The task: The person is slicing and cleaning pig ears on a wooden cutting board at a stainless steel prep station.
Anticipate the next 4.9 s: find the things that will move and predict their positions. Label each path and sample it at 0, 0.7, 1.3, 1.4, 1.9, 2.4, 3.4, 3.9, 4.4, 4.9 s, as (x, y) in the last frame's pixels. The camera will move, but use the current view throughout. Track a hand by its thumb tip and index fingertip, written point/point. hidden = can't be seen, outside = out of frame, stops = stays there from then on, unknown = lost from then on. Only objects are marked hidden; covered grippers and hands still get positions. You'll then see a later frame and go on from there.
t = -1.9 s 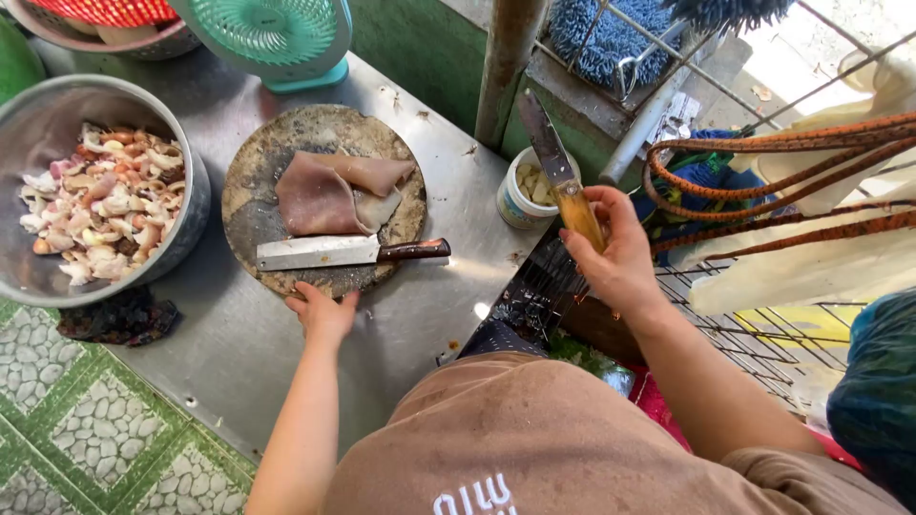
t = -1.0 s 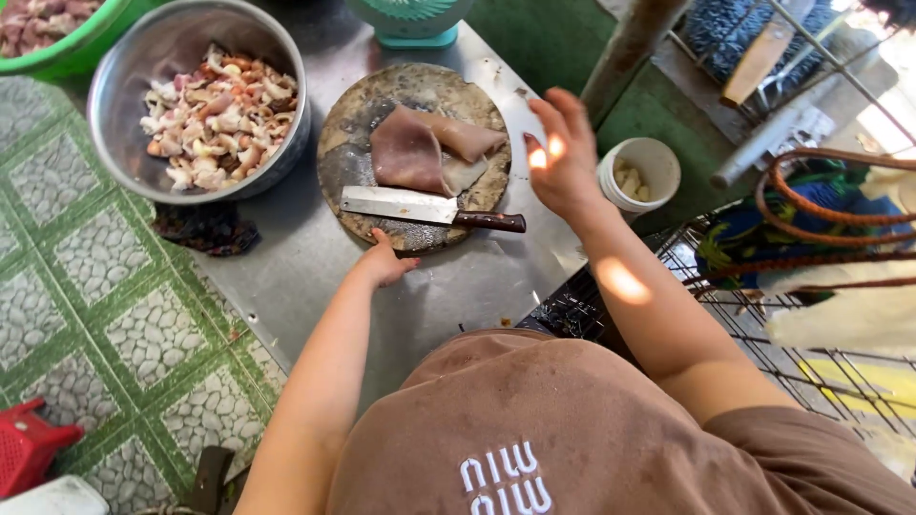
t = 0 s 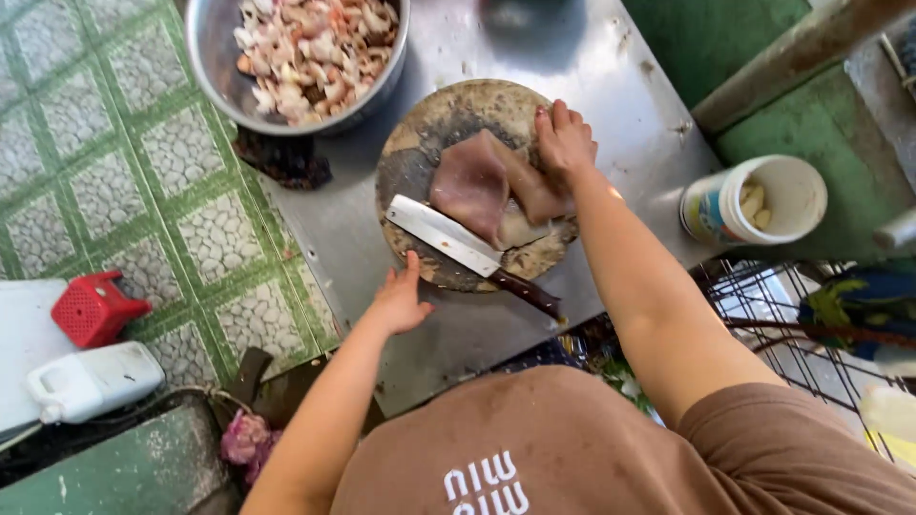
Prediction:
cleaver with dark handle: (469, 256) (437, 299) (543, 302) (556, 288) (476, 276) (421, 246) (559, 216) (544, 243) (440, 232) (439, 239)
round wooden cutting board: (479, 185) (441, 257) stops
broad flat piece of pig ear: (471, 186) (471, 186) (470, 205) (464, 217) (432, 286) (425, 303) (386, 447) stops
long tapered piece of pig ear: (532, 187) (532, 187) (532, 187) (532, 187) (532, 187) (532, 187) (450, 217) (435, 228) (422, 269) (435, 267)
left hand: (432, 308)/(409, 250) (374, 321)/(356, 305) (463, 259)/(412, 228) (444, 260)/(413, 240) (410, 304)/(392, 287) (399, 297)/(401, 277) (486, 248)/(505, 230) (444, 249)/(427, 235) (432, 282)/(413, 278) (444, 287)/(423, 283)
right hand: (540, 112)/(553, 111) (465, 375)/(455, 336) (571, 366)/(577, 352) (583, 360)/(592, 348) (513, 334)/(512, 313) (468, 291)/(465, 275) (569, 289)/(572, 286) (550, 294)/(539, 286) (447, 287)/(466, 266) (447, 286)/(466, 288)

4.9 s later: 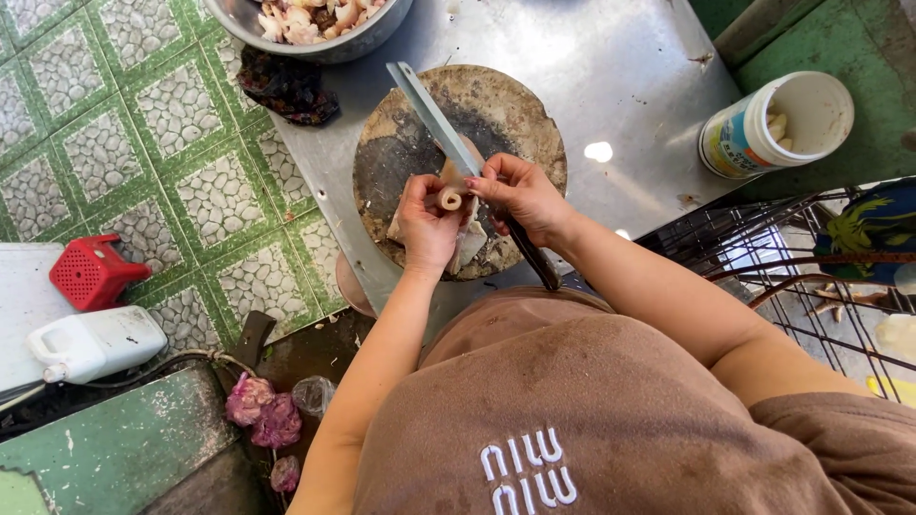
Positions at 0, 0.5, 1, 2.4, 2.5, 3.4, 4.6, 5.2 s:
cleaver with dark handle: (458, 152) (443, 157) (483, 167) (433, 179) (462, 155) (606, 143) (583, 167) (604, 147)
long tapered piece of pig ear: (454, 183) (448, 191) (429, 196) (457, 177) (457, 200) (481, 180) (477, 176) (484, 149)
left hand: (466, 195)/(445, 190) (464, 195)/(441, 196) (428, 202)/(433, 203) (469, 222)/(450, 215) (470, 228)/(454, 218) (578, 205)/(562, 192) (506, 221)/(458, 174) (506, 155)/(485, 143)
right hand: (474, 181)/(493, 186) (464, 193)/(485, 194) (498, 191)/(514, 199) (463, 209)/(492, 207) (480, 194)/(504, 199) (650, 161)/(631, 158) (594, 200)/(590, 169) (611, 200)/(618, 156)

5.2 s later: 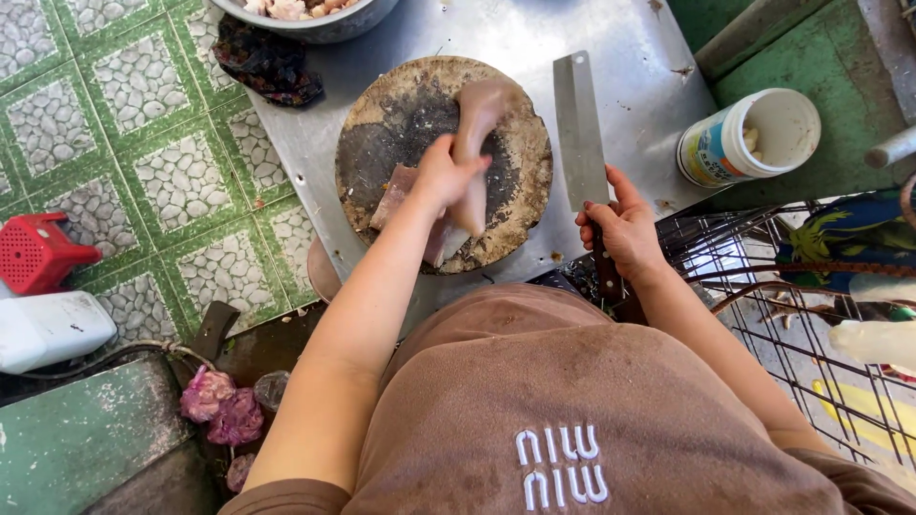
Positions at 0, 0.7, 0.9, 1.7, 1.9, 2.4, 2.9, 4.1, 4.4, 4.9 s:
cleaver with dark handle: (584, 154) (524, 196) (524, 196) (511, 178) (462, 196) (428, 220) (424, 217) (513, 191) (462, 199) (414, 227)
broad flat piece of pig ear: (401, 200) (415, 216) (396, 176) (443, 178) (448, 176) (427, 195) (419, 196) (439, 185) (406, 212) (416, 211)
long tapered piece of pig ear: (472, 146) (488, 165) stops
left hand: (490, 156)/(470, 142) (396, 212)/(383, 213) (390, 173)/(387, 176) (434, 208)/(383, 183) (426, 214)/(406, 208) (385, 237)/(375, 217) (371, 220)/(367, 210) (416, 192)/(402, 189) (387, 215)/(359, 201) (380, 220)/(367, 203)
right hand: (588, 205)/(596, 165) (571, 228)/(551, 196) (567, 229)/(547, 194) (557, 225)/(543, 187) (517, 234)/(492, 198) (485, 257)/(472, 237) (472, 246)/(462, 227) (541, 240)/(545, 225) (501, 239)/(503, 227) (462, 271)/(458, 257)

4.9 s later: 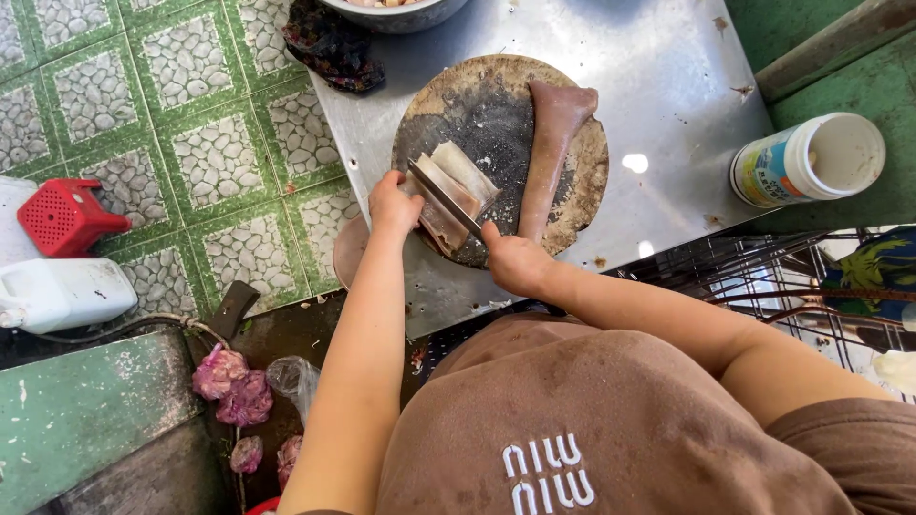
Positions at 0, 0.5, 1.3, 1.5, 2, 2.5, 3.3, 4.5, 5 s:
cleaver with dark handle: (452, 207) (447, 188) (487, 187) (481, 198) (461, 178) (556, 158) (508, 188) (488, 181) (480, 212)
broad flat piece of pig ear: (452, 193) (458, 189) (465, 193) (469, 190) (464, 184) (472, 170) (460, 195) (479, 185) (469, 196)
left hand: (417, 198)/(404, 180) (434, 199)/(422, 184) (444, 179)/(407, 151) (447, 193)/(425, 165) (443, 189)/(437, 172) (494, 161)/(412, 156) (471, 226)/(429, 168) (470, 227)/(443, 180) (468, 235)/(429, 189)
right hand: (496, 256)/(493, 242) (484, 240)/(481, 220) (527, 235)/(526, 223) (528, 246)/(523, 230) (499, 235)/(497, 218) (567, 215)/(577, 206) (539, 244)/(542, 226) (518, 234)/(520, 218) (535, 268)/(532, 251)

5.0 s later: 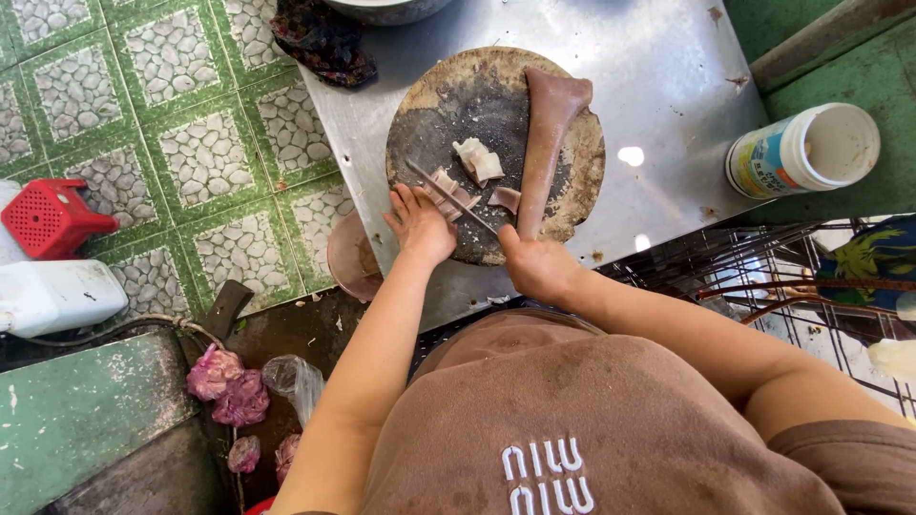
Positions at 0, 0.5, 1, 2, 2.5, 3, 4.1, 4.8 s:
cleaver with dark handle: (461, 206) (442, 194) (481, 189) (449, 194) (509, 161) (517, 214) (595, 62) (575, 112)
broad flat piece of pig ear: (451, 190) (456, 180) (467, 165) (461, 169) (472, 163) (480, 171) outside hidden
left hand: (450, 229)/(411, 184) (442, 211)/(427, 190) (464, 222)/(423, 156) (453, 217)/(442, 196) (491, 207)/(423, 128) (493, 195)/(469, 139) (453, 48)/(457, 32) (485, 25)/(489, 25)
right hand: (516, 260)/(513, 243) (486, 243)/(483, 226) (522, 244)/(523, 230) (492, 242)/(489, 224) (528, 218)/(541, 197) (529, 238)/(531, 237) (584, 101)/(589, 101) (566, 147)/(570, 141)

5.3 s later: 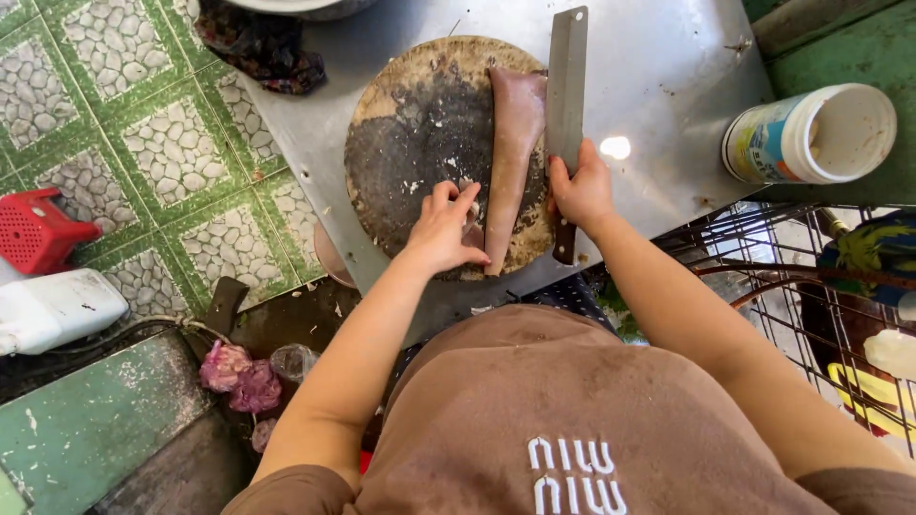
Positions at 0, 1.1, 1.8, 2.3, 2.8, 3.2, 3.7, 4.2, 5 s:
cleaver with dark handle: (565, 114) (562, 123) (554, 126) (470, 168) (458, 178) (421, 176) (444, 219) (441, 183) (424, 211)
long tapered piece of pig ear: (512, 152) (512, 152) (455, 175) (458, 177) (437, 192) (441, 208) (440, 223) (425, 224) (409, 243)
left hand: (489, 253)/(480, 189) outside (432, 200)/(429, 159) (451, 184)/(453, 183) (445, 216)/(422, 190) (442, 219)/(442, 202) (446, 240)/(435, 213) (443, 237)/(420, 203) (423, 258)/(399, 240)
right hand: (552, 159)/(559, 154) (549, 169)/(558, 164) (552, 173)/(566, 169) (517, 224)/(517, 206) (518, 223)/(516, 209) (477, 218)/(472, 199) (517, 245)/(505, 230) (495, 222)/(496, 210) (485, 236)/(478, 223)

